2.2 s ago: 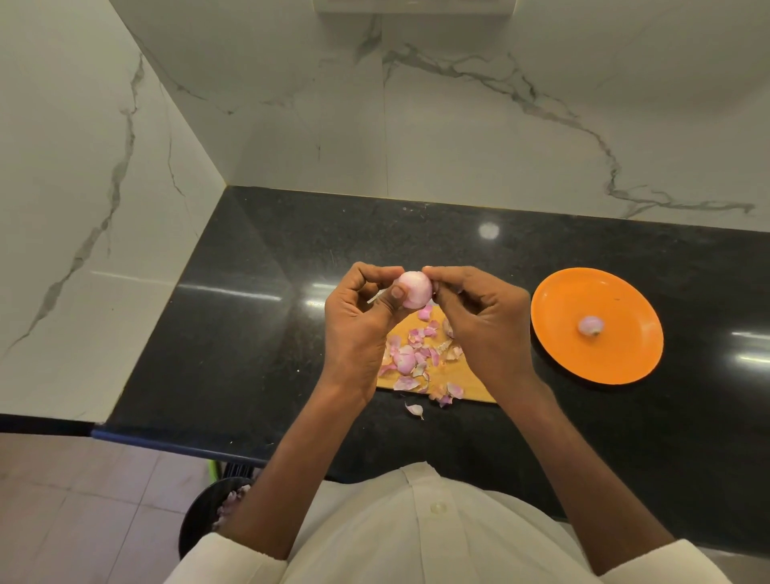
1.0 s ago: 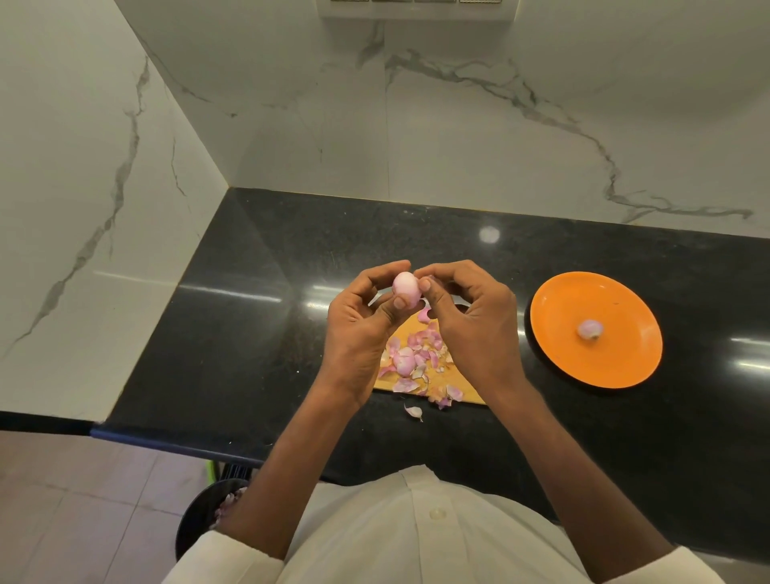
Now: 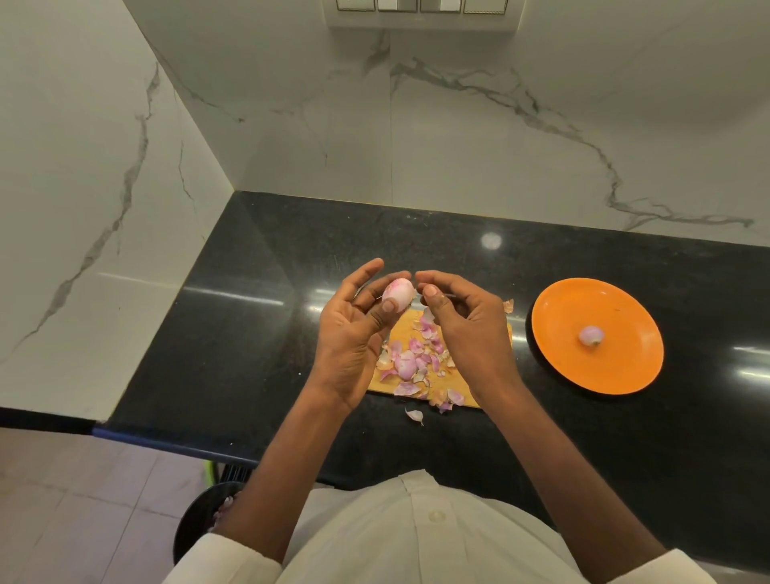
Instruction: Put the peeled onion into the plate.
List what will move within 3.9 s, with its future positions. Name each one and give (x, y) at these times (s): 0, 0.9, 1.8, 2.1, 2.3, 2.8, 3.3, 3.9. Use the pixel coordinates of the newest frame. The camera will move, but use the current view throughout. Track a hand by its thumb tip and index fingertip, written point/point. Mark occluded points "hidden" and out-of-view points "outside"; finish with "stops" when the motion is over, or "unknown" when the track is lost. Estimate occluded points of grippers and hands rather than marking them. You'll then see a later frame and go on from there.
small pale pink onion: (398, 294) (408, 303) (412, 307) (414, 307) (415, 306) (416, 314) (399, 310) (406, 311)
left hand: (395, 302)/(381, 268) (397, 305)/(410, 280) (396, 312)/(413, 284) (399, 315)/(418, 284) (402, 315)/(418, 283) (400, 320)/(414, 287) (394, 314)/(395, 290) (397, 316)/(396, 297)
right hand: (430, 289)/(420, 274) (423, 302)/(422, 279) (423, 306)/(421, 285) (418, 311)/(425, 293) (417, 310)/(427, 294) (436, 298)/(430, 295) (423, 306)/(416, 296) (411, 311)/(409, 286)

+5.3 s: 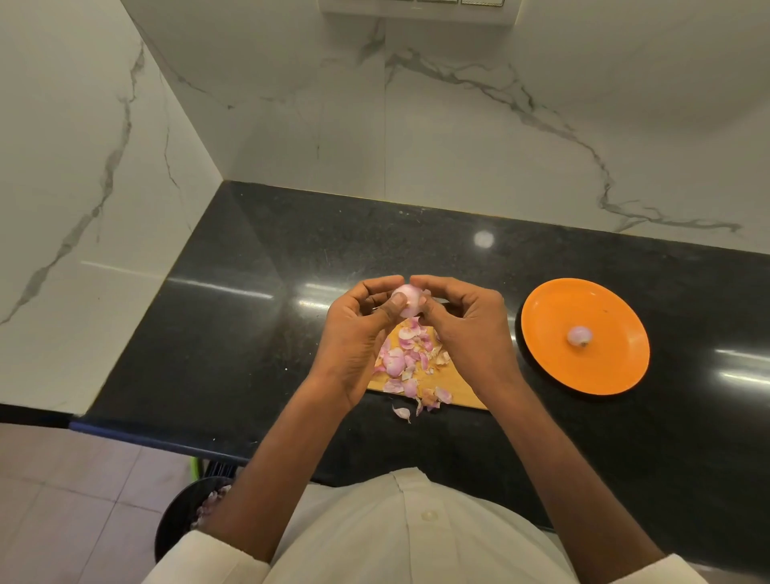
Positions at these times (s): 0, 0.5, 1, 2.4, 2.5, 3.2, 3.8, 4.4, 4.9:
small pale pink onion: (409, 300) (404, 300) (402, 294) (395, 297) (398, 298) (398, 304) (392, 320) (384, 330) (385, 322)
left hand: (405, 302)/(401, 285) (404, 303)/(399, 286) (403, 301)/(396, 282) (389, 284)/(392, 281) (388, 279)/(394, 283) (393, 282)/(400, 295) (386, 297)/(400, 316) (376, 303)/(393, 323) (374, 305)/(387, 313)
right hand: (420, 297)/(415, 277) (416, 292)/(417, 279) (418, 293)/(416, 277) (399, 318)/(409, 289) (398, 318)/(407, 288) (416, 301)/(412, 289) (406, 321)/(403, 310) (401, 324)/(400, 315) (398, 323)/(400, 324)

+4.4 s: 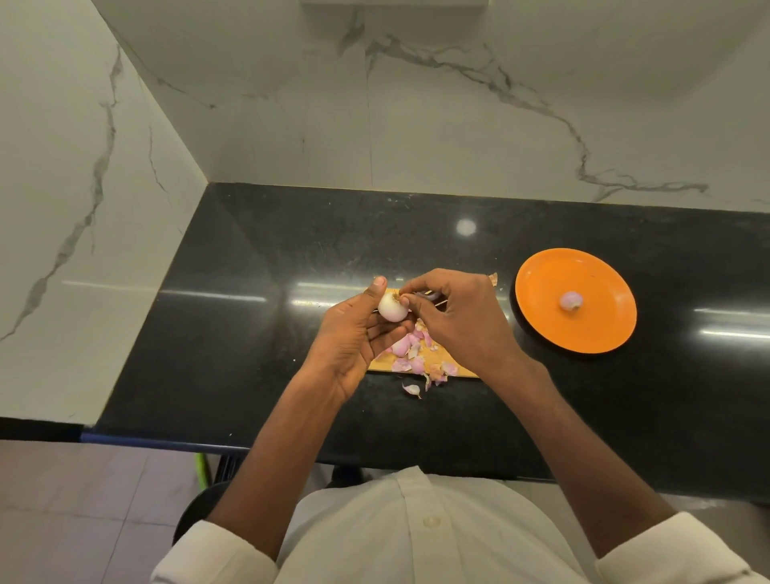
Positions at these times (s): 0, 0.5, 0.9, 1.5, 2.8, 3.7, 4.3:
small pale pink onion: (392, 306) (393, 298) (388, 295) (407, 285) (402, 271) (397, 299) (399, 304)
left hand: (383, 280)/(400, 299) (381, 282)/(393, 290) (382, 281)/(383, 285) (403, 276)/(399, 275) (396, 266)/(393, 265) (393, 288)/(389, 291) (388, 292)/(397, 299)
right hand: (409, 297)/(406, 289) (406, 297)/(407, 297) (413, 280)/(406, 272) (432, 280)/(419, 283) (424, 268)/(420, 264) (408, 291)/(405, 286) (428, 286)/(415, 297)

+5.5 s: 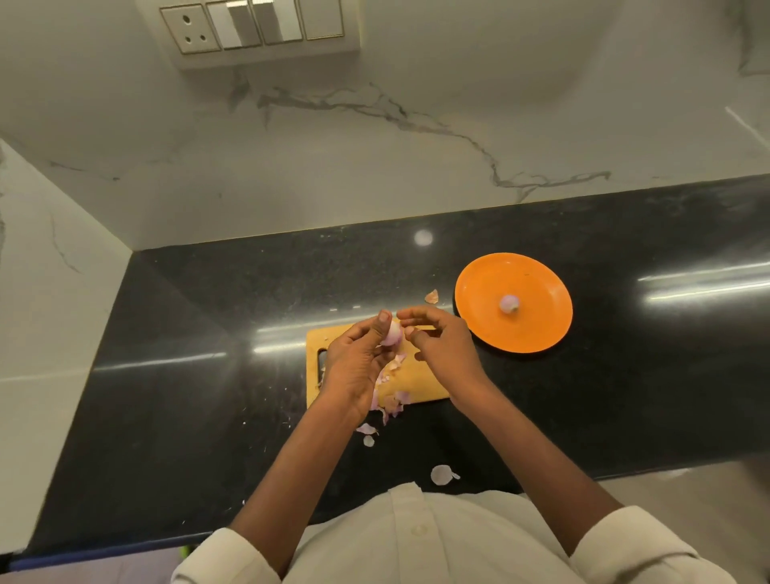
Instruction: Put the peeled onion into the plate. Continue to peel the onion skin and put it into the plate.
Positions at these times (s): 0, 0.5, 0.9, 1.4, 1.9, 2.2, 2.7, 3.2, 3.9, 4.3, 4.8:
small pale pink onion: (391, 331) (476, 310) (530, 311) stops
larger purple-pink onion: hidden (393, 333) (393, 333) (393, 333) (387, 337) (365, 325) (347, 306) (349, 318) stops
left hand: (386, 317)/(390, 322) (472, 300)/(475, 301) (469, 329)/(489, 318) (373, 369)/(386, 372) (317, 363)/(321, 346) (333, 325)/(351, 328) (338, 313)/(343, 295) (339, 315)/(348, 300) (332, 306)/(348, 292) (335, 307)/(349, 293) (341, 309)/(348, 291)
right hand: (407, 332)/(398, 312) (487, 312)/(485, 301) (534, 305)/(540, 303) (468, 313)/(461, 299) (389, 347)/(382, 318) (363, 343)/(362, 306) (366, 310)/(359, 286) (358, 310)/(354, 302) (359, 305)/(356, 291) (362, 301)/(363, 297) (356, 308)/(356, 300)

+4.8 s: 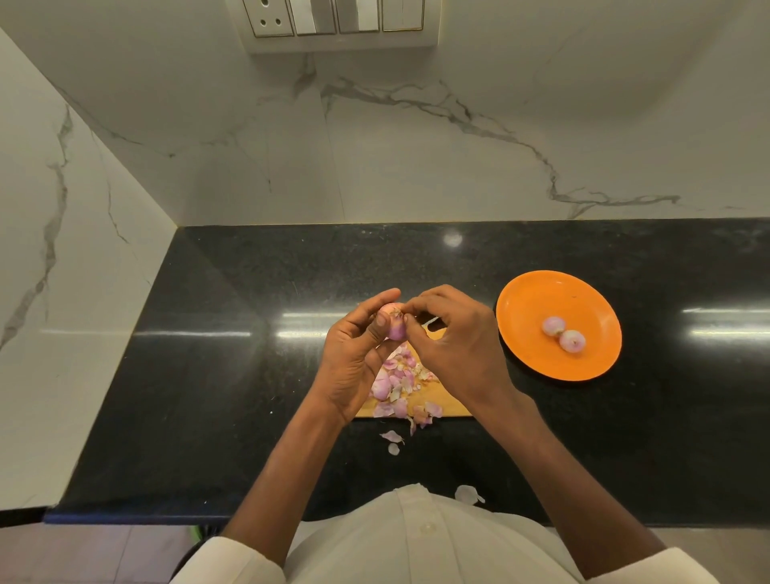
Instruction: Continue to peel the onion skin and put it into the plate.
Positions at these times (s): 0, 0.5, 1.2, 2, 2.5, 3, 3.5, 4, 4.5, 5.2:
larger purple-pink onion: (393, 321) (396, 318) (393, 309) (395, 306) (392, 313) (383, 324) (386, 319) (384, 316) (392, 312) (402, 305)
left hand: (389, 316)/(396, 297) (398, 322)/(401, 297) (385, 311)/(391, 286) (382, 309)/(388, 283) (378, 310)/(387, 293) (360, 297)/(392, 305) (363, 296)/(393, 299) (360, 292)/(388, 294) (373, 303)/(386, 291) (387, 305)/(389, 283)
right hand: (405, 318)/(405, 309) (403, 317)/(411, 316) (403, 309)/(403, 292) (429, 289)/(417, 282) (409, 303)/(410, 293) (400, 314)/(400, 299) (404, 304)/(402, 298) (402, 305)/(403, 301) (419, 297)/(410, 292) (433, 292)/(421, 289)

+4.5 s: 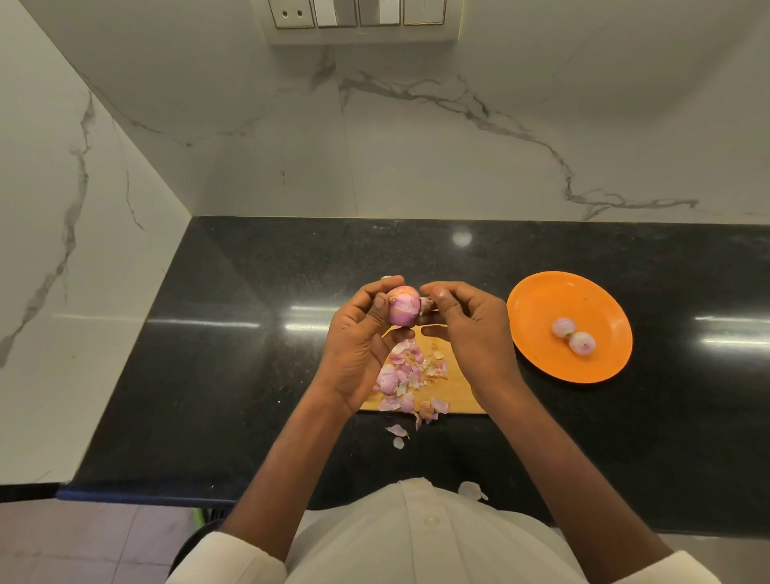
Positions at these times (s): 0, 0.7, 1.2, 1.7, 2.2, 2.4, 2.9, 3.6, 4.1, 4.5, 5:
larger purple-pink onion: (403, 306) (414, 299) (412, 298) (398, 301) (394, 309) (395, 310) (401, 315) (396, 307) (388, 300) (381, 306) (382, 309)
left hand: (385, 296)/(398, 285) (399, 298)/(401, 278) (401, 301)/(402, 279) (376, 294)/(398, 280) (365, 288)/(394, 288) (368, 291)/(395, 290) (384, 298)/(400, 290) (380, 295)/(390, 286) (370, 293)/(378, 284) (353, 284)/(384, 279) (357, 290)/(386, 287)
right hand: (431, 292)/(422, 287) (445, 287)/(433, 284) (438, 287)/(434, 283) (451, 301)/(437, 298) (444, 302)/(425, 285) (413, 301)/(409, 286) (406, 308)/(416, 310) (409, 303)/(406, 295) (430, 290)/(417, 283) (394, 299)/(395, 284) (394, 302)/(401, 304)

